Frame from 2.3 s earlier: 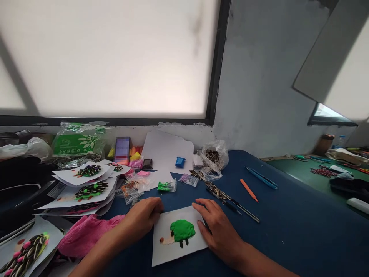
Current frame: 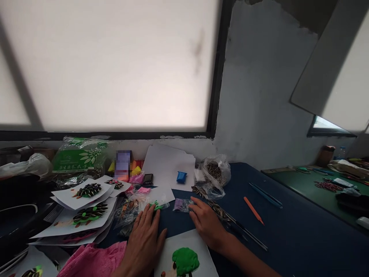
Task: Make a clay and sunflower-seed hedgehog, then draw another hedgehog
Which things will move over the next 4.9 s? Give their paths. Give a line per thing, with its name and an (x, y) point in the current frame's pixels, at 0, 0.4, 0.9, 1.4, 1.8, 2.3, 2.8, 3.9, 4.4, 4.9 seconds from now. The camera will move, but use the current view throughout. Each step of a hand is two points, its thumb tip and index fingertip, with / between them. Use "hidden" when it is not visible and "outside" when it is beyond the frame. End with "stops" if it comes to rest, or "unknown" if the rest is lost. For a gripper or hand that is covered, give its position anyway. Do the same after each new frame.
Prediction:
small bag of purple clay: (182, 205) (184, 206) (184, 206) (184, 206) (184, 206) (184, 206) (184, 206) (176, 203) (171, 209) (171, 209)
small bag of green clay: (157, 205) (147, 210) stops
thin metal sculpting tools: (249, 234) (249, 234) (249, 234) (249, 234) (249, 234) (249, 234) (249, 234) (249, 234) (224, 221) (208, 213)
left hand: (162, 227)/(161, 210) (164, 230)/(167, 216) (164, 229)/(167, 216) stops
right hand: (191, 211)/(187, 206) (213, 204)/(209, 206) (201, 191)/(201, 192) (194, 194)/(195, 192) (197, 197)/(191, 195) (225, 209)/(223, 212) (226, 212)/(220, 210) (180, 209)/(178, 211) (220, 214)/(213, 215) (216, 218)/(214, 218)

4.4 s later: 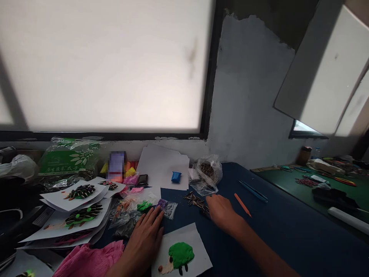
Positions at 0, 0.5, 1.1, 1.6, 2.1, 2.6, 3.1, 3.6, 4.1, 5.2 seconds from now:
small bag of purple clay: (167, 208) (167, 208) (167, 208) (167, 208) (167, 208) (167, 208) (167, 208) (167, 208) (158, 205) (154, 203)
small bag of green clay: (145, 205) (145, 205) (145, 205) (145, 205) (145, 205) (145, 205) (145, 205) (145, 205) (137, 206) (137, 205)
thin metal sculpting tools: (213, 213) (202, 207) (213, 203) (214, 206) (217, 212) stops
black pen: (209, 226) (209, 226) (209, 226) (209, 226) (206, 219) (200, 205) (214, 211) (207, 210) (203, 209) (203, 209)
left hand: (160, 226)/(165, 211) (161, 226)/(165, 212) (161, 226)/(165, 212) (161, 226)/(165, 212) (161, 227)/(165, 212) (160, 227)/(165, 212) (161, 226)/(165, 212) (161, 226)/(165, 213) (160, 224)/(156, 210) (169, 234)/(170, 217)
right hand: (213, 209)/(207, 210) (210, 213)/(207, 213) (221, 211)/(219, 216) (224, 213)/(221, 216) (211, 225)/(212, 227) (207, 211)/(208, 215) (221, 218)/(221, 225) (194, 201)/(196, 195) (209, 214)/(210, 221) (190, 175)/(191, 172)

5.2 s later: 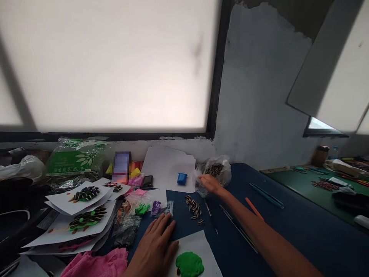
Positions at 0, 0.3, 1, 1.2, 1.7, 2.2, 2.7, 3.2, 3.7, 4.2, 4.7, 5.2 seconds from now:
paper card with green clay hedgehog: (188, 265) (188, 265) (188, 265) (188, 265) (188, 265) (183, 265) (182, 268) (181, 274) stops
handful of sunflower seeds: hidden hidden (210, 166) (202, 170) (194, 209) (191, 210) stops
striped sunflower seed: hidden hidden hidden hidden hidden hidden hidden hidden (180, 252) (173, 253) (181, 236) (176, 241)
left hand: (175, 241)/(176, 222) (175, 242)/(176, 222) (176, 241)/(176, 221) (175, 241)/(176, 222) (175, 240)/(175, 217) (169, 236)/(173, 238) (173, 238)/(176, 245) (171, 241)/(178, 246) (166, 242)/(176, 246) (165, 241)/(172, 248) (178, 242)/(180, 240) (179, 238)/(178, 243)
right hand: (197, 178)/(197, 174) (204, 169)/(205, 167) (205, 162)/(206, 160) (198, 170)/(198, 169) (201, 206)/(192, 201) (200, 205)/(195, 206) (197, 217)/(198, 220) (196, 211)/(193, 214) (186, 251)/(179, 257) (179, 254)/(171, 263) (183, 234)/(180, 239) (184, 239)/(177, 245)

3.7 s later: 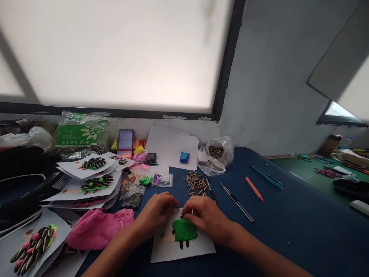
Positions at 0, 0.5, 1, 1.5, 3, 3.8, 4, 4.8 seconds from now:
striped sunflower seed: (182, 216) (175, 216) (183, 204) (178, 207) (173, 220) stops
left hand: (169, 208)/(178, 212) (168, 208)/(174, 213) (180, 208)/(181, 207) (181, 204)/(180, 209) (172, 220)/(172, 222) (171, 215)/(170, 219) (171, 215)/(170, 219) (172, 213)/(170, 215)
right hand: (187, 216)/(181, 220) (180, 218)/(173, 224) (184, 202)/(182, 206) (185, 206)/(179, 211) (178, 220)/(176, 226) (192, 193)/(189, 195) (193, 194)/(190, 196) (185, 201)/(183, 205)

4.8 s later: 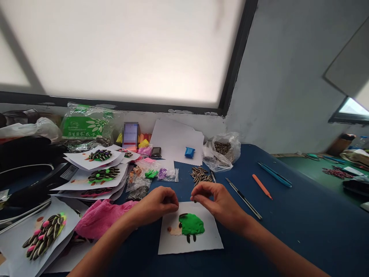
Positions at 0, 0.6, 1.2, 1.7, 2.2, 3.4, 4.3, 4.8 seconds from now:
striped sunflower seed: (194, 200) (187, 204) (183, 216) (182, 216) (182, 216) stops
left hand: (179, 207)/(177, 210) (189, 207)/(186, 210) (176, 210)/(178, 212) (180, 212)/(179, 215) (179, 216)/(179, 218) (179, 213)/(181, 216) (181, 208)/(181, 212) (180, 208)/(181, 213)
right hand: (193, 196)/(191, 200) (189, 202)/(186, 207) (187, 214)/(185, 222) (186, 215)/(185, 221) (186, 215)/(189, 225) (205, 188)/(202, 193) (203, 182)/(202, 186) (193, 217)/(190, 224)

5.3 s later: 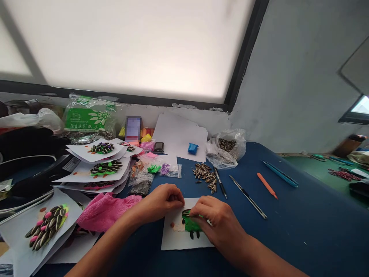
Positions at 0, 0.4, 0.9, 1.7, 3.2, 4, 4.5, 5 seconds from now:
striped sunflower seed: hidden hidden hidden hidden (196, 217) (190, 221) stops
right hand: (193, 215)/(190, 223) (191, 215)/(188, 222) (192, 215)/(192, 225) (192, 217)/(194, 219) (196, 218)/(190, 221) (196, 219)/(194, 230) (195, 213)/(195, 226) (198, 216)/(199, 230)

